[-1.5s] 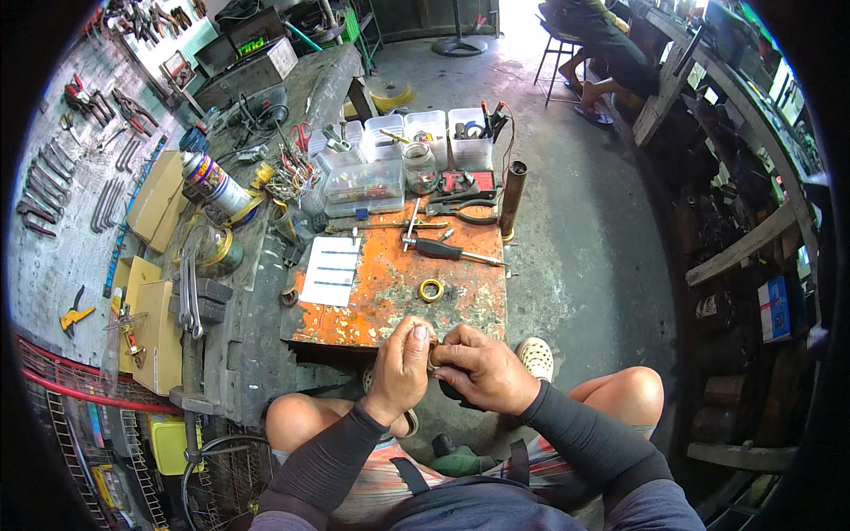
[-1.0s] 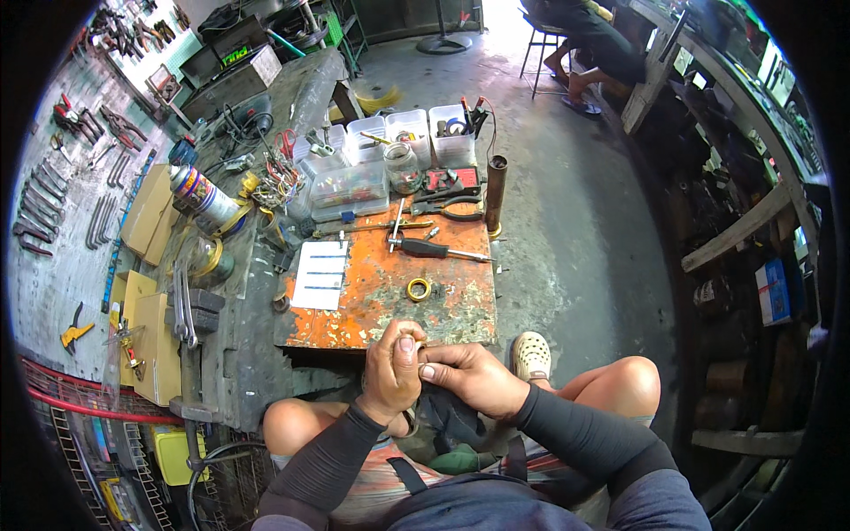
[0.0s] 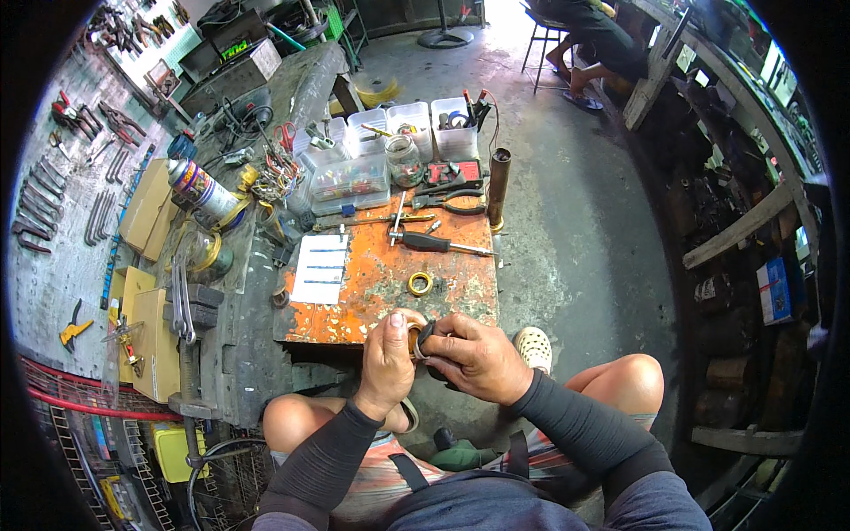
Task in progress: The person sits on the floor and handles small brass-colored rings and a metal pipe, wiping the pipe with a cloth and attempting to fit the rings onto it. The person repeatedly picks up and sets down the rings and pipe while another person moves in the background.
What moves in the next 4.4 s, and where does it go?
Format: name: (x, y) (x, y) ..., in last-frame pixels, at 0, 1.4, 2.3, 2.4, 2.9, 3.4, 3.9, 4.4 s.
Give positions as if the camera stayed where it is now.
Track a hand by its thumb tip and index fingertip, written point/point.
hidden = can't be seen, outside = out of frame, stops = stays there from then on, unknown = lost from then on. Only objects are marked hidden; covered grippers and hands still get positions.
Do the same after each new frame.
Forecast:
brass ring: (414, 342) (407, 329) (401, 328) (401, 328) (398, 328) (399, 330) (404, 334) (417, 329)
black and grey cloth: (430, 348) (459, 383) (421, 340) (420, 342) (463, 377) (433, 340) (445, 367) (451, 376)
left hand: (393, 313)/(421, 329) (384, 305)/(409, 307) (399, 315)/(417, 322) (399, 314)/(416, 322) (374, 304)/(400, 306) (378, 311)/(400, 310) (380, 311)/(403, 307) (394, 317)/(421, 294)
right hand: (432, 364)/(427, 348) (438, 354)/(429, 338) (428, 366)/(418, 350) (423, 369)/(413, 353) (443, 336)/(436, 331) (432, 359)/(425, 343) (420, 352)/(424, 318) (428, 346)/(434, 319)

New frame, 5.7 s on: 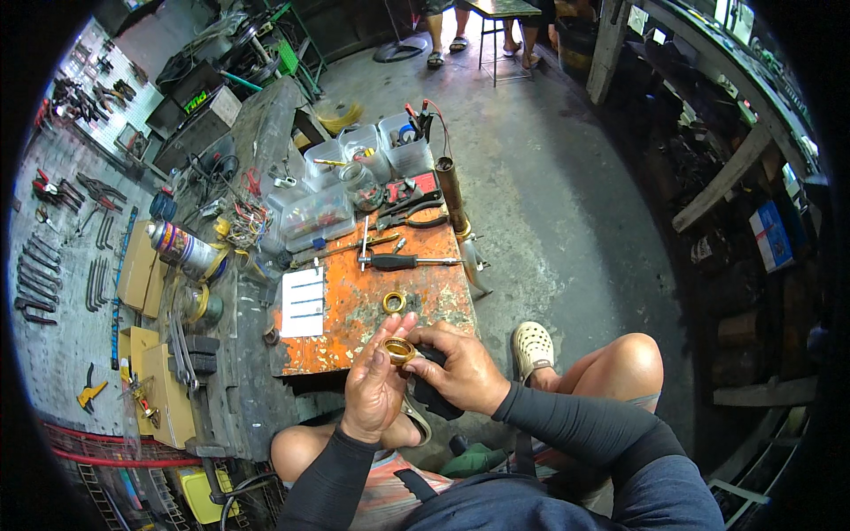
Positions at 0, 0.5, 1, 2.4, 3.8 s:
black and grey cloth: (434, 390) (432, 392) (429, 386) (422, 385) (491, 274)
left hand: (375, 349)/(396, 315) (376, 350)/(395, 317) (373, 350)/(399, 318) (372, 342)/(393, 321) (432, 362)/(414, 322)
right hand: (409, 365)/(409, 336) (408, 367)/(408, 337) (408, 370)/(410, 343) (401, 397)/(397, 368) (514, 250)/(499, 229)

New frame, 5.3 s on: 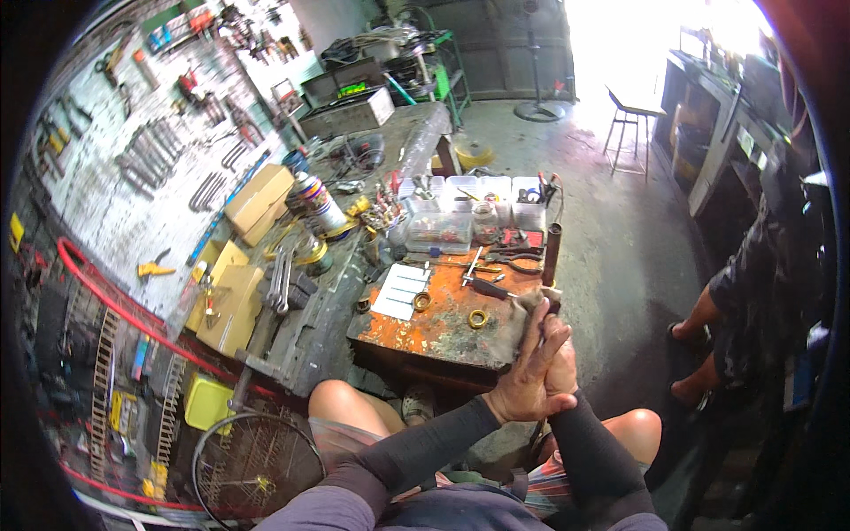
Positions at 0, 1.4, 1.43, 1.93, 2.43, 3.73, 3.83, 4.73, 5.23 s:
black and grey cloth: (527, 319) (439, 394) (446, 396) (522, 348) (458, 377) (506, 345) (500, 347) (491, 359) (500, 342)
left hand: (576, 405)/(566, 324) (393, 353)/(448, 339) (397, 361)/(452, 345) (542, 451)/(529, 344) (436, 306)/(473, 305) (530, 439)/(511, 347) (503, 441)/(487, 342) (513, 445)/(502, 362) (539, 434)/(534, 356)
right hand: (548, 337)/(535, 308) (433, 412)/(449, 367) (438, 407)/(453, 373) (509, 333)/(484, 325) (442, 408)/(437, 377) (484, 347)/(487, 337) (503, 330)/(489, 324) (513, 328)/(471, 330) (474, 352)/(481, 344)

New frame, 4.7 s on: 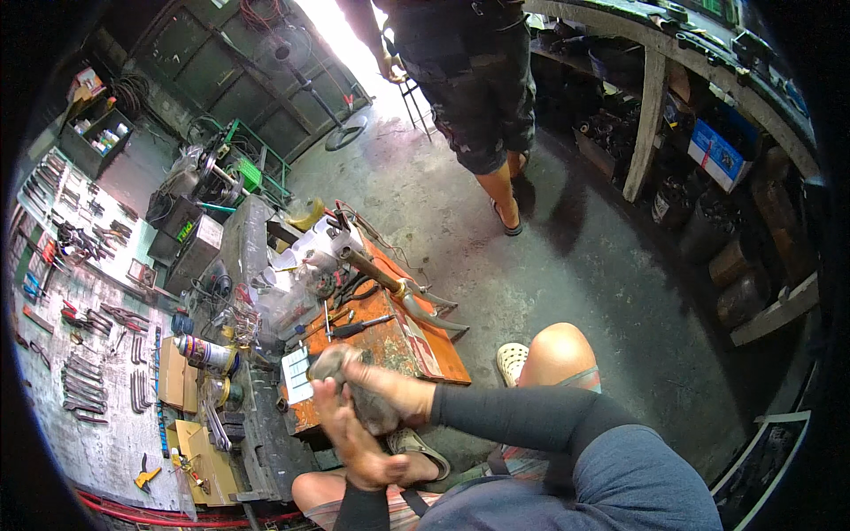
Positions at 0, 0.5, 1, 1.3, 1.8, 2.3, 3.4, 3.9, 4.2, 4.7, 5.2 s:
black and grey cloth: (356, 392) (359, 372) (360, 393) (362, 391) (356, 395) (357, 401) (467, 229) (497, 252) (499, 328) (468, 360) (467, 360)
bicycle fork with metal steerer pipe: (393, 285) (393, 285) (393, 285) (393, 285) (393, 285) (393, 285) (393, 285) (429, 312) (442, 366) (437, 379) (439, 382)
left hand: (420, 449)/(348, 394) (429, 429)/(380, 370) (438, 445)/(390, 397) (434, 444)/(386, 399) (452, 436)/(389, 387) (388, 434)/(353, 376) (371, 272)/(335, 257) (392, 276)/(391, 274) (435, 366)/(422, 355) (438, 384)/(430, 381) (441, 388)/(432, 390)
right hand: (348, 360)/(330, 380) (358, 390)/(364, 378) (351, 391)/(354, 397) (352, 382)/(353, 394) (348, 394)/(340, 384) (347, 397)/(355, 392) (511, 202)/(458, 206) (507, 219)/(490, 227) (494, 301)/(497, 310) (464, 345)/(469, 342) (465, 352)/(468, 343)

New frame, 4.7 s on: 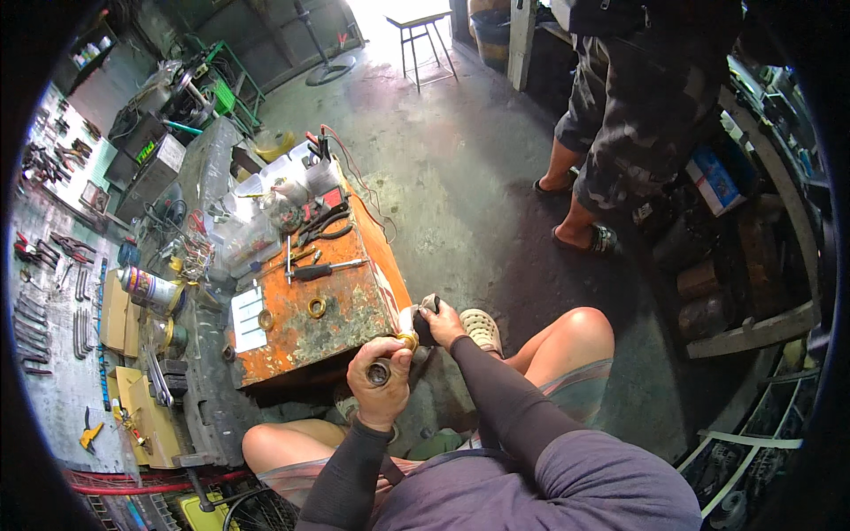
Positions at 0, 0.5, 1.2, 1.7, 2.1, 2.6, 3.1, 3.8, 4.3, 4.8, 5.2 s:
black and grey cloth: (424, 323) (424, 323) (435, 346) (440, 341) (429, 347) (439, 350) (461, 343) (442, 346) (421, 310) (470, 352) (466, 279)
bicycle fork with metal steerer pipe: (402, 342) (403, 345) (405, 346) (403, 346) (398, 347) (401, 347) (417, 342) (400, 344) (400, 343) (402, 342) (401, 303)
left hand: (410, 349)/(400, 345) (414, 355)/(401, 355) (406, 354)/(397, 356) (401, 350)/(392, 354) (395, 354)/(388, 357) (400, 355)/(392, 355) (413, 355)/(405, 357) (395, 352)/(388, 354) (404, 346)/(397, 350) (395, 336)/(389, 342) (384, 257)/(381, 263)
right hand: (422, 307)/(426, 303) (423, 314)/(426, 305) (434, 328)/(444, 341) (444, 326)/(447, 336) (427, 336)/(437, 344) (449, 330)/(454, 337) (465, 328)/(467, 336) (446, 316)/(447, 327) (420, 306)/(427, 309) (474, 320)/(481, 328) (473, 253)/(471, 267)

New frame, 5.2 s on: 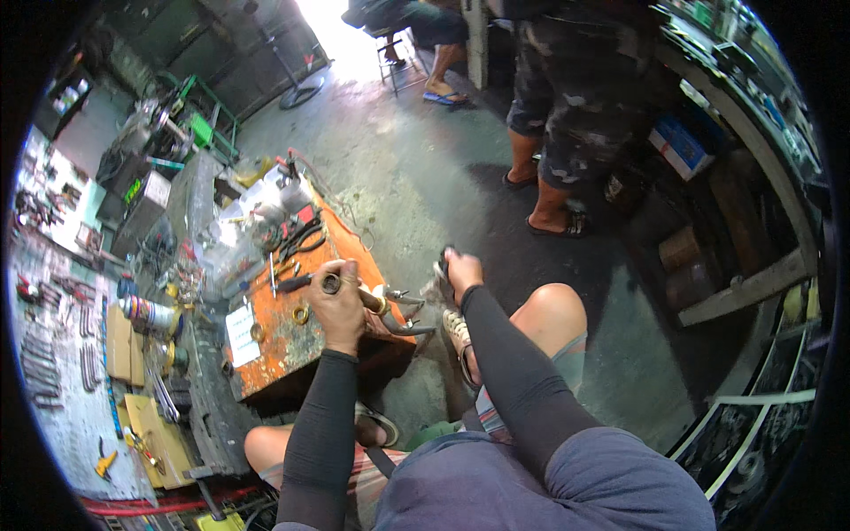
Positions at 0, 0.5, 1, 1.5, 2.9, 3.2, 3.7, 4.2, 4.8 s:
black and grey cloth: (444, 276) (467, 197) (469, 188) (479, 198) (321, 307) (365, 269) (278, 395) (284, 399) (298, 414)
bicycle fork with metal steerer pipe: (377, 303) (361, 262) (354, 262) (338, 248) (203, 413) (212, 427) (286, 406) (294, 408) (298, 428)
left hand: (354, 260)/(353, 267) (318, 210)/(318, 214) (314, 216)/(306, 214) (258, 189)/(267, 196) (80, 462)/(89, 454) (89, 458)/(101, 446) (189, 435)/(211, 417) (182, 425)/(200, 413) (204, 472)/(215, 456)
right hand: (447, 250)/(448, 264) (485, 169)/(472, 175) (496, 159)/(481, 163) (504, 176)/(489, 173) (340, 319)/(310, 289) (372, 294)/(346, 267) (297, 423)/(279, 388) (307, 417)/(284, 376) (319, 430)/(275, 404)

